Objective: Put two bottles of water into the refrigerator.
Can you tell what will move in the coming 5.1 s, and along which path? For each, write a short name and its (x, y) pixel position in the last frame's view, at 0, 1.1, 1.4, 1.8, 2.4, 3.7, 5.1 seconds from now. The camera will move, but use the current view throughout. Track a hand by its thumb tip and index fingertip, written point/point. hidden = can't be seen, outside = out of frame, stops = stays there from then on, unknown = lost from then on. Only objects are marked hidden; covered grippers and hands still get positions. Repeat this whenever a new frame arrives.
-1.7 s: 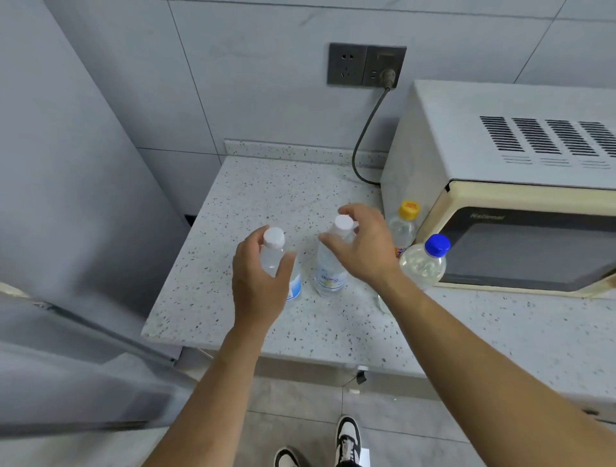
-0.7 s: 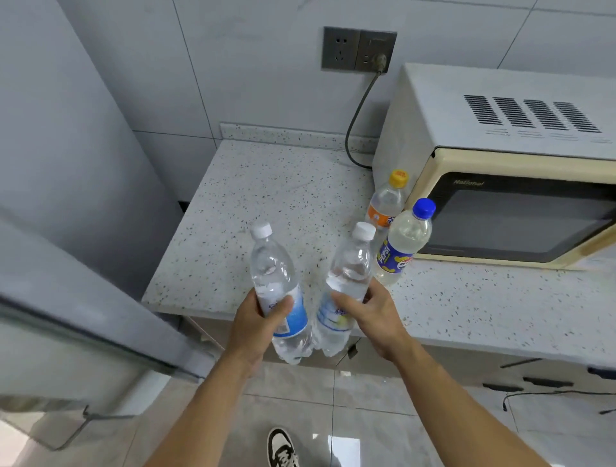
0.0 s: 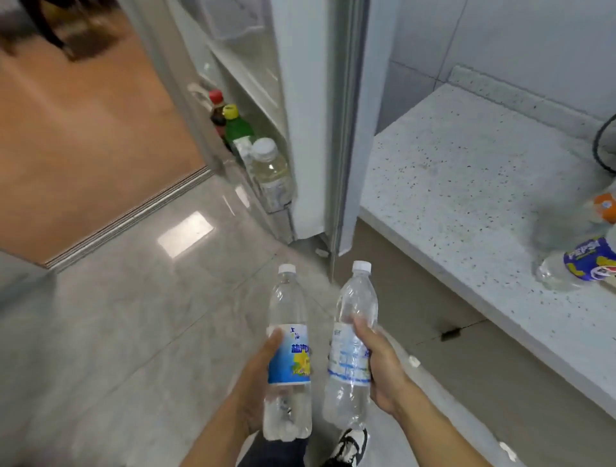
clear water bottle with blue label: (288, 354) (32, 273) (44, 213) (64, 154) (93, 93) outside outside
clear water bottle with pale blue label: (351, 349) (93, 250) (102, 196) (112, 146) (125, 99) outside outside
left hand: (283, 335)/(311, 357) (14, 257)/(54, 260) (31, 196)/(61, 205) (56, 139)/(80, 152) (91, 81)/(110, 93) outside outside
right hand: (349, 323)/(335, 327) (72, 236)/(83, 245) (83, 178)/(96, 190) (98, 128)/(108, 142) (111, 81)/(132, 98) outside outside

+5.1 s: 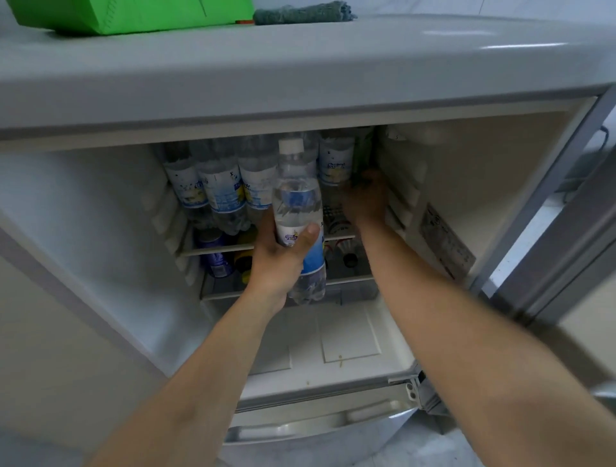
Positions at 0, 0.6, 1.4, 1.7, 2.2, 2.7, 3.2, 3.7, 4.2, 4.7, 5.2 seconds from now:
clear water bottle with blue label: (299, 223) (355, 181) (364, 166) (363, 168) (361, 175) stops
clear water bottle with blue and yellow label: (297, 180) (297, 180) (297, 180) (297, 180) (303, 175) (313, 173) (314, 176) (313, 174) (314, 176) (314, 171) (310, 175)
clear water bottle with pale blue label: (259, 183) (259, 183) (259, 183) (259, 183) (259, 183) (265, 178) (263, 181) (263, 179) (264, 178) (272, 178) (269, 181)
left hand: (318, 223)/(295, 202) (365, 180)/(349, 151) (269, 259)/(269, 249) (237, 215)/(210, 200) (268, 201)/(199, 182) (269, 201)/(201, 179) (274, 200)/(199, 171) (249, 196)/(198, 170) (240, 203)/(206, 186) (235, 205)/(212, 192) (247, 289)/(236, 277)
right hand: (338, 184)/(357, 176) (339, 200)/(362, 169) (344, 185)/(368, 160) (348, 179)/(377, 165) (285, 184)/(316, 165) (297, 185)/(326, 169) (310, 193)/(326, 189) (266, 195)/(280, 201) (255, 194)/(277, 180) (258, 198)/(286, 193) (298, 269)/(300, 277)

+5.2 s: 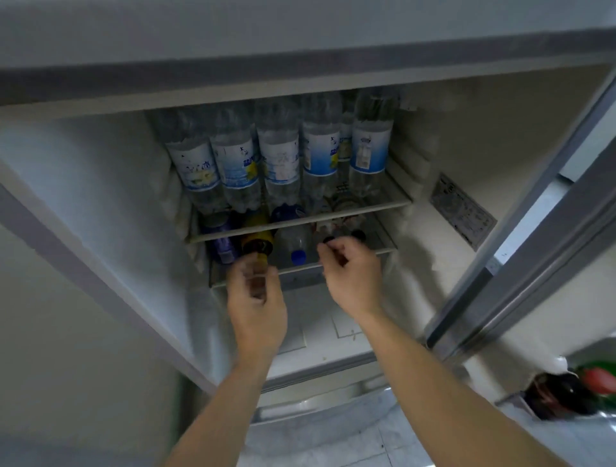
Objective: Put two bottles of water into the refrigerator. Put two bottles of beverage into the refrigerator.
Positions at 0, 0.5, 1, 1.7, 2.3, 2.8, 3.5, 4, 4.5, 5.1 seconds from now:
left hand: (270, 269)/(261, 258) (335, 423)/(333, 407) outside outside outside outside outside outside outside outside
right hand: (319, 246)/(321, 254) (436, 451)/(437, 455) outside outside outside outside outside outside outside outside

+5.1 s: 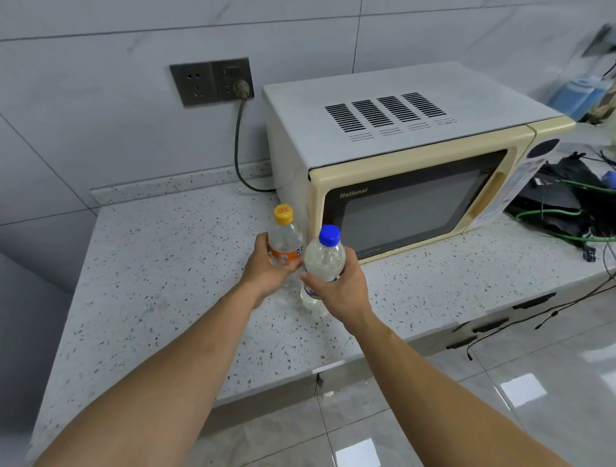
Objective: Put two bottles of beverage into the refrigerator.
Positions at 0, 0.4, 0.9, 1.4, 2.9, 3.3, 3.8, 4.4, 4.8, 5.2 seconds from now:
Fanta bottle with orange label and yellow cap: (285, 252) (277, 293) outside outside hidden hidden hidden hidden outside outside
Pepsi bottle with blue cap: (322, 272) (349, 298) (391, 434) outside outside outside outside outside outside outside
left hand: (306, 256)/(280, 237) (297, 294)/(272, 284) outside outside unknown
right hand: (301, 273)/(326, 250) (329, 306)/(352, 279) (408, 450)/(388, 414) outside unknown

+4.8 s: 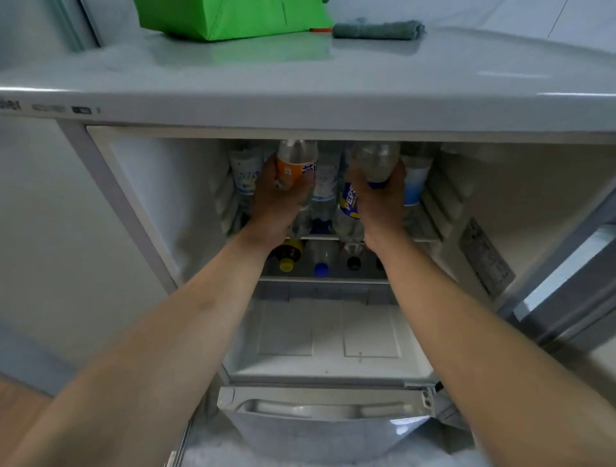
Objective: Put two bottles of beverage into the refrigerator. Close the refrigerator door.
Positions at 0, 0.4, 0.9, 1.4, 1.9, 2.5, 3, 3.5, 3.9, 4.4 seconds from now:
Pepsi bottle with blue cap: (366, 183) (345, 177) (345, 184) stops
upper refrigerator door: (589, 356) (589, 356) (589, 356) (589, 356) (589, 356) (589, 356) (589, 356) (589, 356) outside outside
left hand: (312, 176)/(295, 157) (318, 177)/(296, 153) (306, 205)/(292, 200) (309, 203)/(293, 199) (289, 244)/(282, 233) (333, 362)/(329, 348) outside outside outside outside
right hand: (351, 163)/(380, 151) (328, 169)/(360, 154) (327, 212)/(352, 191) (327, 211)/(352, 192) (337, 244)/(359, 227) (385, 388)/(397, 377) outside outside outside outside

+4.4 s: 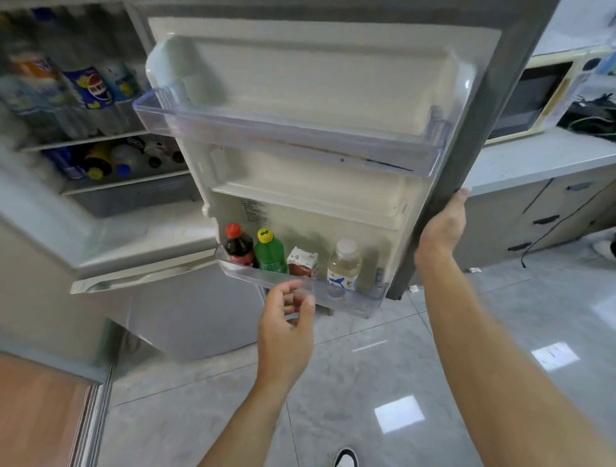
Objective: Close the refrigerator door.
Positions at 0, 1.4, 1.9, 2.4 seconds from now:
upper refrigerator door: (322, 164) (37, 180) (28, 144) (26, 146)
left hand: (309, 296)/(306, 284) outside outside (2, 236)/outside
right hand: (464, 191)/(441, 186) outside (13, 210)/(34, 170) (18, 189)/(37, 167)

